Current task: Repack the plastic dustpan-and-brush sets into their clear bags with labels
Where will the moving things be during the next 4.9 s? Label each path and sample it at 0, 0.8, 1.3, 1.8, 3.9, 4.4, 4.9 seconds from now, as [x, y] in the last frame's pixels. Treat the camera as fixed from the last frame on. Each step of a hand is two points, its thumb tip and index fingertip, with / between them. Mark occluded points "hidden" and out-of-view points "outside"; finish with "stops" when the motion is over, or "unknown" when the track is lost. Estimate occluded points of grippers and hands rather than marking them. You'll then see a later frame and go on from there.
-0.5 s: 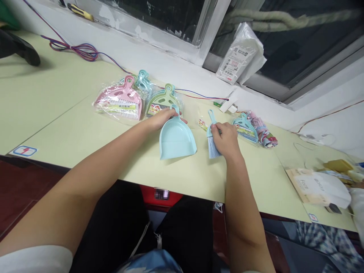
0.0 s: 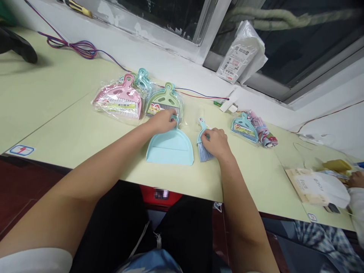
left hand: [174, 122]/[177, 117] [173, 111]/[172, 107] [174, 119]/[166, 122] [174, 119]/[166, 123] [172, 118]/[170, 121] [171, 117]/[169, 119] [168, 115]/[166, 119]
right hand: [205, 135]/[202, 138] [208, 131]/[212, 134] [203, 129]/[215, 139] [188, 139]/[203, 147] unknown

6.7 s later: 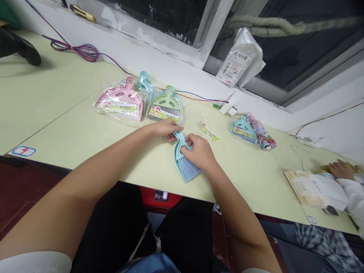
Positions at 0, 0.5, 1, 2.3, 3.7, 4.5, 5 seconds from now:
light blue dustpan: [185, 158] [186, 157] [185, 157] [204, 124] [214, 123] [205, 125] [191, 123]
light blue hand brush: [185, 158] [186, 157] [186, 157] [203, 124] [214, 123] [204, 124] [191, 123]
clear plastic bag: [194, 121] [194, 121] [194, 121] hidden [197, 136] [196, 138] [194, 137]
left hand: [187, 131]/[178, 135] [187, 135]/[181, 134] [185, 137]/[181, 134] [177, 107]/[178, 111] [187, 140]/[179, 142] [187, 136]/[186, 136] unknown
right hand: [186, 147]/[185, 143] [186, 147]/[186, 142] [185, 146]/[184, 143] [213, 125]/[213, 124] [220, 127]/[221, 124] [212, 127]/[211, 125] [202, 126]/[201, 124]

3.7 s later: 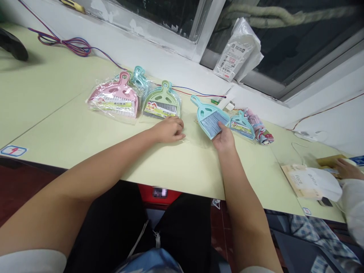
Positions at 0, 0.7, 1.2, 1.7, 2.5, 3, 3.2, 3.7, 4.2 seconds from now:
light blue dustpan: [212, 119] [202, 120] [188, 119] [197, 121] [213, 153] [208, 153] [204, 155] [200, 152] [194, 146]
light blue hand brush: [211, 118] [201, 120] [187, 119] [196, 120] [213, 152] [207, 153] [202, 155] [200, 152] [194, 146]
left hand: [184, 137]/[176, 138] [184, 132]/[182, 132] unknown
right hand: [217, 122]/[218, 119] [210, 123]/[208, 120] [199, 121]/[198, 120] [207, 121]/[203, 120] [224, 152]/[222, 150] [218, 155]/[219, 153] [214, 159]/[214, 154] [210, 159]/[211, 154] [200, 153]/[203, 147]

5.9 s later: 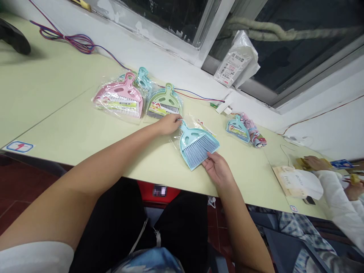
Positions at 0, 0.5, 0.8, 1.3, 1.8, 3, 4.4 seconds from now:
light blue dustpan: [197, 145] [193, 150] [192, 148] [191, 146] stops
light blue hand brush: [196, 145] [193, 149] [192, 147] [190, 146] stops
colorful paper label: [203, 125] [203, 125] [203, 125] [203, 125] [207, 129] [220, 126] [192, 148]
clear plastic bag: [188, 133] [186, 137] [186, 137] [186, 139] stops
left hand: [181, 122]/[183, 124] [177, 127]/[174, 131] [176, 125]/[174, 130] [173, 126]/[171, 129] [173, 124]/[172, 127] stops
right hand: [206, 153]/[207, 148] [203, 157]/[203, 151] [204, 157]/[201, 152] [205, 157]/[204, 150] [216, 131]/[217, 130] [228, 124]/[228, 124] [198, 138]/[203, 138]

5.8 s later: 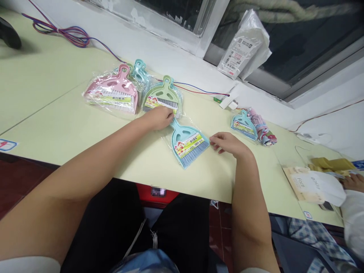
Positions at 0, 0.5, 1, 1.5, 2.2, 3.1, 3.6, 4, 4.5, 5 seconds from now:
light blue dustpan: [188, 143] [188, 143] [189, 140] [197, 139] [200, 138] [199, 139] [197, 134] [197, 131] stops
light blue hand brush: [188, 141] [188, 141] [189, 138] [196, 138] [199, 137] [199, 137] [197, 132] [197, 130] stops
colorful paper label: [189, 144] [189, 144] [189, 140] [198, 142] [200, 141] [200, 142] [198, 137] [197, 135] stops
clear plastic bag: [185, 138] [185, 139] [189, 135] [197, 136] [199, 136] [199, 136] [198, 131] [197, 130] stops
left hand: [173, 115]/[169, 122] [173, 116]/[170, 120] [183, 128]/[174, 133] [185, 130]/[174, 137] [185, 136]/[189, 130] [184, 134]/[187, 131] [184, 139]/[188, 129] [183, 136]/[186, 124] [181, 137]/[186, 127] [180, 139]/[185, 127]
right hand: [209, 139]/[211, 141] [202, 139]/[202, 139] [206, 138]/[206, 140] [212, 143]/[215, 145] [216, 148]/[218, 148] [218, 157]/[218, 152] [215, 151]/[217, 148] [212, 149]/[216, 151] stops

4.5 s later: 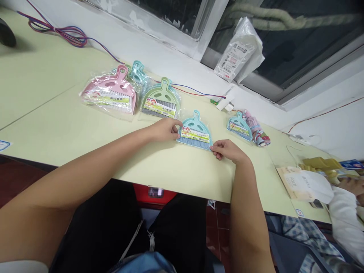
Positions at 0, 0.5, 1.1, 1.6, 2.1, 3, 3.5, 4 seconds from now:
light blue dustpan: [195, 132] [195, 131] [193, 126] [195, 127] [194, 128] [201, 137] [202, 141] [197, 138]
light blue hand brush: [195, 130] [195, 129] [193, 125] [194, 125] [193, 127] [199, 137] [201, 140] [196, 138]
colorful paper label: [195, 135] [195, 134] [194, 129] [197, 129] [196, 131] [206, 138] [208, 142] [202, 139]
clear plastic bag: [196, 130] [195, 129] [194, 126] [196, 126] [195, 129] [202, 139] [203, 142] [201, 141]
left hand: [179, 138]/[184, 128] [178, 139]/[183, 128] [178, 138]/[183, 128] [180, 142]/[185, 133] [185, 124]/[186, 120] [188, 132]/[179, 141] [182, 136]/[185, 133] [177, 134]/[180, 130]
right hand: [208, 148]/[213, 151] [208, 148]/[213, 150] [210, 142]/[213, 139] [213, 137]/[215, 135] [209, 137]/[215, 136] [215, 141]/[222, 134] [219, 143]/[224, 134] [219, 142]/[224, 136]

